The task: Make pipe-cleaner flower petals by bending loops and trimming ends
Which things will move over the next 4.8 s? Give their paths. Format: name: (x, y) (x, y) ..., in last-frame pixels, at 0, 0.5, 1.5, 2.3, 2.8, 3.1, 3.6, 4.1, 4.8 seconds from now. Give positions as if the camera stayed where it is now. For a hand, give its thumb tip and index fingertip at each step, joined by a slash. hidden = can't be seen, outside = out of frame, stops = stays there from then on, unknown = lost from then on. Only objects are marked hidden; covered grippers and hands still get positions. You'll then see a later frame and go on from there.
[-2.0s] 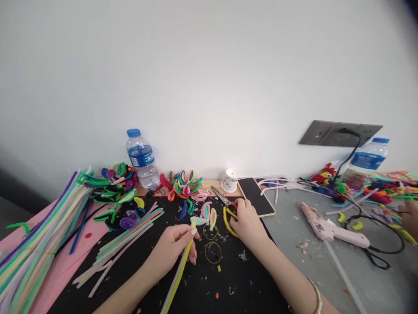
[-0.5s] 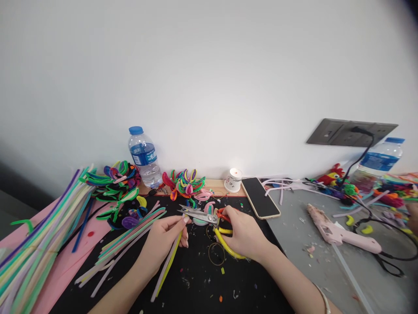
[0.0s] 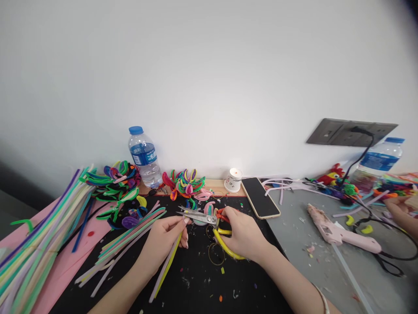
scissors with red and yellow handles: (219, 223) (220, 226) (234, 205) stops
yellow pipe cleaner: (169, 261) (168, 264) (177, 261) (211, 227) (206, 233) stops
pale lilac pipe cleaner: (165, 263) (164, 267) (174, 264) (215, 241) (198, 218) (205, 227) (207, 230) (209, 238) (211, 238)
left hand: (190, 219)/(186, 237) (194, 223)/(189, 242) (194, 223)/(196, 234) (207, 218)/(209, 223) (191, 208)/(192, 215) (199, 214)/(198, 221) (206, 227)/(207, 241) (209, 232)/(213, 245) (207, 234)/(215, 237)
right hand: (220, 232)/(223, 221) (225, 231)/(227, 226) (236, 211)/(240, 210) (210, 232)/(212, 244) (215, 225)/(208, 227) (210, 232)/(211, 231) (212, 224)/(211, 233) (212, 224)/(218, 230) (214, 220)/(218, 223)

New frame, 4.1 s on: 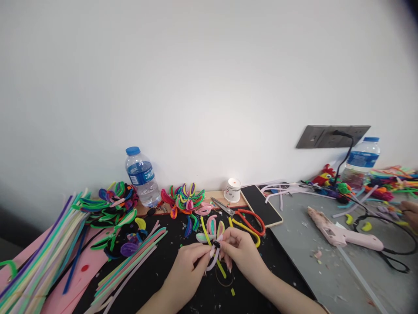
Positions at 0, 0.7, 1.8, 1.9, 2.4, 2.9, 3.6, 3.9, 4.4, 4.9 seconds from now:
yellow pipe cleaner: (216, 256) (216, 256) (216, 256) (216, 256) (216, 256) (210, 247) (206, 232) (204, 233) (203, 237) (204, 245)
pale lilac pipe cleaner: (214, 256) (217, 256) (214, 241) (214, 241) (205, 242) (193, 236) (181, 226) (180, 229) (191, 233) (199, 241)
left hand: (214, 250)/(220, 263) (212, 251)/(220, 254) (207, 245)/(216, 238) (207, 245)/(217, 238) (207, 241)/(210, 232) (194, 228)/(195, 242) (183, 223)/(189, 223) (178, 223)/(188, 216) (192, 229)/(204, 227) (202, 241)/(211, 246)
right hand: (217, 240)/(223, 245) (219, 236)/(223, 239) (222, 229)/(223, 232) (220, 233)/(221, 234) (217, 241)/(219, 246) (221, 255)/(221, 254) (224, 239)/(221, 240) (224, 239)/(220, 241) (221, 244)/(216, 245) (218, 250)/(216, 248)

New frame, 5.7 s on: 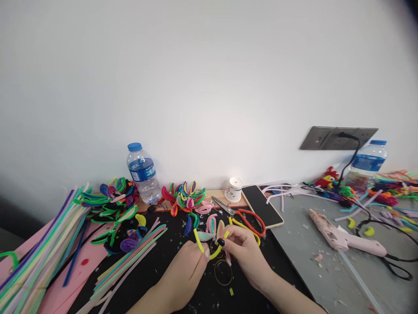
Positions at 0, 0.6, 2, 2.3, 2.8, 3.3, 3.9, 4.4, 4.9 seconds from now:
yellow pipe cleaner: (210, 256) (213, 276) (210, 233) (206, 236) (209, 236) (218, 259) (218, 262) (217, 271) (219, 261)
pale lilac pipe cleaner: (206, 251) hidden (201, 239) (200, 236) (199, 236) hidden hidden hidden hidden
left hand: (209, 249)/(211, 266) (218, 277)/(213, 296) (203, 235)/(198, 253) (201, 232)/(197, 252) (200, 232)/(195, 245) (211, 247)/(202, 260) (211, 254)/(204, 264) (213, 261)/(207, 270) (216, 256)/(206, 264)
right hand: (219, 242)/(222, 243) (214, 253)/(215, 254) (226, 230)/(229, 239) (223, 247)/(221, 259) (227, 239)/(216, 234) (213, 255)/(211, 257) (214, 258)/(217, 259) (212, 263)/(216, 270) (213, 254)/(219, 263)

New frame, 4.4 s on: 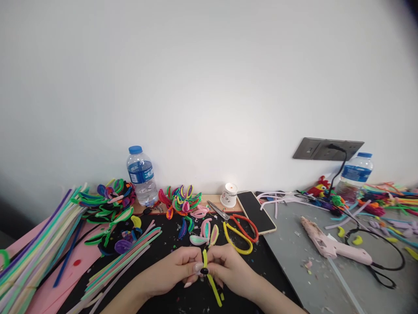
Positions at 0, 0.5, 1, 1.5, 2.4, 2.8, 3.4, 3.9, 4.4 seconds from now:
yellow pipe cleaner: (209, 275) (211, 264) (209, 255) (211, 261) (207, 246) (198, 234) (197, 235) (194, 234) (194, 240)
left hand: (206, 263)/(199, 273) (208, 259)/(198, 267) (204, 252)/(196, 265) (206, 255)/(198, 267) (203, 249)/(206, 255) (201, 242)/(201, 244) (201, 241)/(201, 247) (199, 241)/(199, 239) (189, 240)/(196, 235)
right hand: (204, 267)/(208, 274) (206, 257)/(211, 266) (212, 243)/(215, 250) (210, 256)/(208, 260) (217, 234)/(213, 251) (218, 234)/(208, 243) (204, 259)/(207, 255) (206, 250)/(209, 255) (210, 241)/(213, 249)

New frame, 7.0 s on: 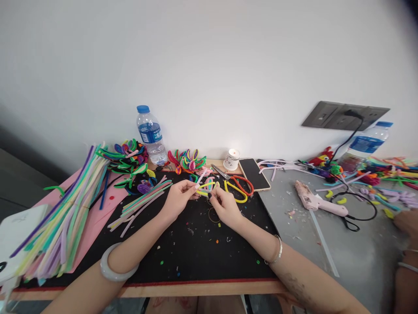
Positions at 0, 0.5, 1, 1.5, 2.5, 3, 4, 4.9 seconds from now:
yellow pipe cleaner: (203, 188) (205, 189) (206, 194) (207, 188) (211, 192) (210, 195) (208, 193) (206, 193)
pale lilac pipe cleaner: (200, 181) (200, 185) (201, 188) (200, 186) (206, 195) (207, 194) (206, 196) (206, 190)
left hand: (201, 186)/(199, 188) (201, 187)/(199, 189) (202, 189)/(200, 191) (200, 186)/(198, 186) (205, 197)/(207, 199) (206, 198)/(207, 201) (201, 195)/(208, 192) (203, 197)/(207, 188)
right hand: (212, 196)/(215, 202) (216, 188)/(219, 196) (216, 189)/(219, 195) (206, 200)/(206, 191) (213, 190)/(214, 192) (214, 189)/(218, 193) stops

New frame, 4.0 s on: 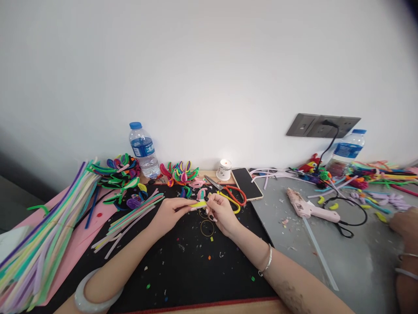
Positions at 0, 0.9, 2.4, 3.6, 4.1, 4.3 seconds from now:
scissors with red and yellow handles: (223, 191) (223, 191) (223, 191) (223, 190) (212, 197) (210, 203)
yellow pipe cleaner: (199, 205) (197, 205) (200, 206) (191, 200) (183, 189) (182, 190)
pale lilac pipe cleaner: (197, 208) (196, 201) (198, 204) (189, 201) (181, 192) (180, 193)
left hand: (192, 207)/(199, 203) (194, 209)/(198, 200) (197, 213)/(196, 225) (190, 199)/(192, 210) (183, 191)/(186, 198) (182, 192)/(185, 201)
right hand: (207, 199)/(211, 203) (207, 199)/(208, 205) (204, 207)/(208, 217) (231, 199)/(231, 194) (208, 207)/(218, 201) (207, 213)/(216, 204)

